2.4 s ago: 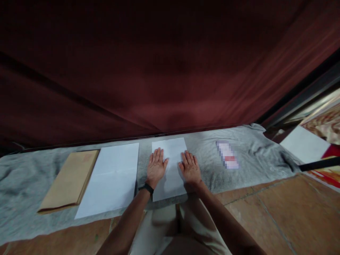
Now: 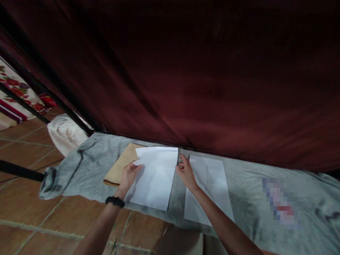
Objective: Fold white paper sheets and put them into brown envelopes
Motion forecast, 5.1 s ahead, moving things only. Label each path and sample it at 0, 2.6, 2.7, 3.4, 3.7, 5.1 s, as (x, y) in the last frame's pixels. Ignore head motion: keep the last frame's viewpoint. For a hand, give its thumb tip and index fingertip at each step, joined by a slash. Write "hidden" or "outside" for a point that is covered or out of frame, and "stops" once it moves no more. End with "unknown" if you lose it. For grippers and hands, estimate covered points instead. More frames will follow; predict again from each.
stack of brown envelopes: (122, 165) hidden hidden hidden (128, 162) (132, 163)
right hand: (177, 168)/(180, 156) (156, 205)/(152, 193) (156, 205)/(152, 193) (158, 205)/(155, 193) (176, 208)/(172, 194) (212, 194)/(210, 182)

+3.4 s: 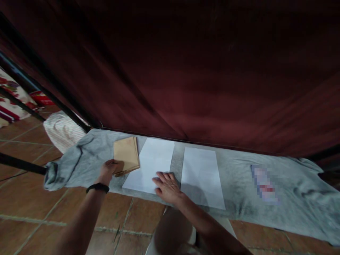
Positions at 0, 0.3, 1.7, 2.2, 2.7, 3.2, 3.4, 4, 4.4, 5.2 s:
white paper sheet: (202, 175) (202, 175) (201, 174) (201, 172) (202, 172) (201, 174) (200, 176) (202, 169) (202, 167) (199, 173)
right hand: (156, 190)/(152, 181) (172, 191)/(168, 180) (204, 179)/(203, 169) (219, 196)/(218, 183) (218, 208)/(217, 192) (223, 202)/(214, 194) (224, 201)/(215, 194) (223, 186)/(219, 186) (222, 177)/(219, 181) (218, 178)/(217, 179)

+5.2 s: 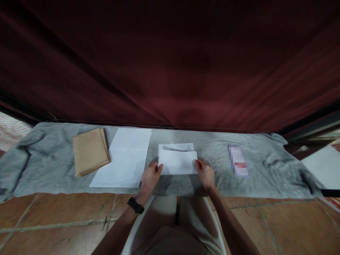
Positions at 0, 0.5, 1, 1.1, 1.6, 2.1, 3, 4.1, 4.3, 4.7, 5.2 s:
left hand: (161, 164)/(160, 170) (161, 160)/(160, 163) (161, 158)/(159, 160) (161, 157)/(158, 159) (161, 158)/(158, 159) (161, 158)/(158, 158) (171, 165)/(169, 155) (174, 162)/(174, 152) (172, 164)/(173, 154) (172, 165)/(173, 155) (174, 169)/(175, 157)
right hand: (196, 162)/(196, 163) (194, 155)/(196, 158) (193, 153)/(196, 156) (193, 153)/(196, 156) (194, 152)/(197, 154) (179, 163)/(178, 154) (185, 162)/(186, 152) (186, 155)/(189, 146) (190, 155)/(195, 147) (192, 156)/(193, 153) (192, 163)/(192, 165)

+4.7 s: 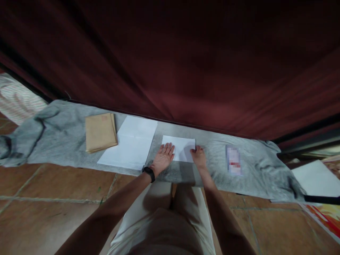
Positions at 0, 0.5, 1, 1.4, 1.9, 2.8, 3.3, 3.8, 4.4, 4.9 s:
left hand: (173, 155)/(174, 147) (175, 158)/(177, 149) (179, 163)/(179, 152) (175, 162)/(175, 154) (173, 164)/(175, 155) (171, 163)/(173, 156) (179, 154)/(179, 146) (173, 153)/(175, 144) (174, 153)/(174, 144) (178, 155)/(178, 146)
right hand: (192, 150)/(193, 148) (192, 155)/(191, 158) (191, 153)/(190, 151) (192, 156)/(190, 154) (191, 157)/(189, 157) (176, 154)/(177, 147) (181, 157)/(182, 149) (179, 151)/(179, 143) (184, 153)/(187, 145) (187, 155)/(189, 146)

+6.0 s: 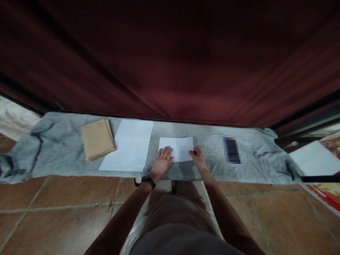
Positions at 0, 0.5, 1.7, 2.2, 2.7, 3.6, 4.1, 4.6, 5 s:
white paper sheet: (176, 149) (175, 138) (172, 153) stops
left hand: (173, 159)/(174, 150) (175, 148)/(175, 140) (177, 168)/(178, 159) (177, 163)/(176, 153) (174, 152)/(173, 143) (164, 154)/(163, 147) (175, 153)/(173, 143) (172, 153)/(169, 144) (177, 156)/(178, 147)
right hand: (190, 151)/(190, 151) (191, 151)/(190, 144) (188, 157)/(188, 156) (183, 154)/(180, 148) (177, 156)/(175, 148) (174, 153)/(173, 146) (176, 154)/(176, 145) (184, 153)/(186, 144) (178, 153)/(178, 146)

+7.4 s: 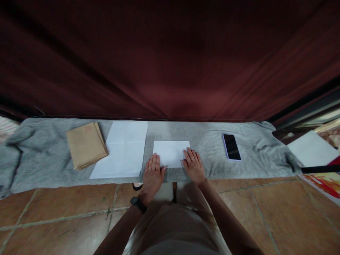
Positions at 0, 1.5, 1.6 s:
left hand: (163, 168)/(159, 156) (162, 159)/(161, 149) (162, 161)/(160, 151)

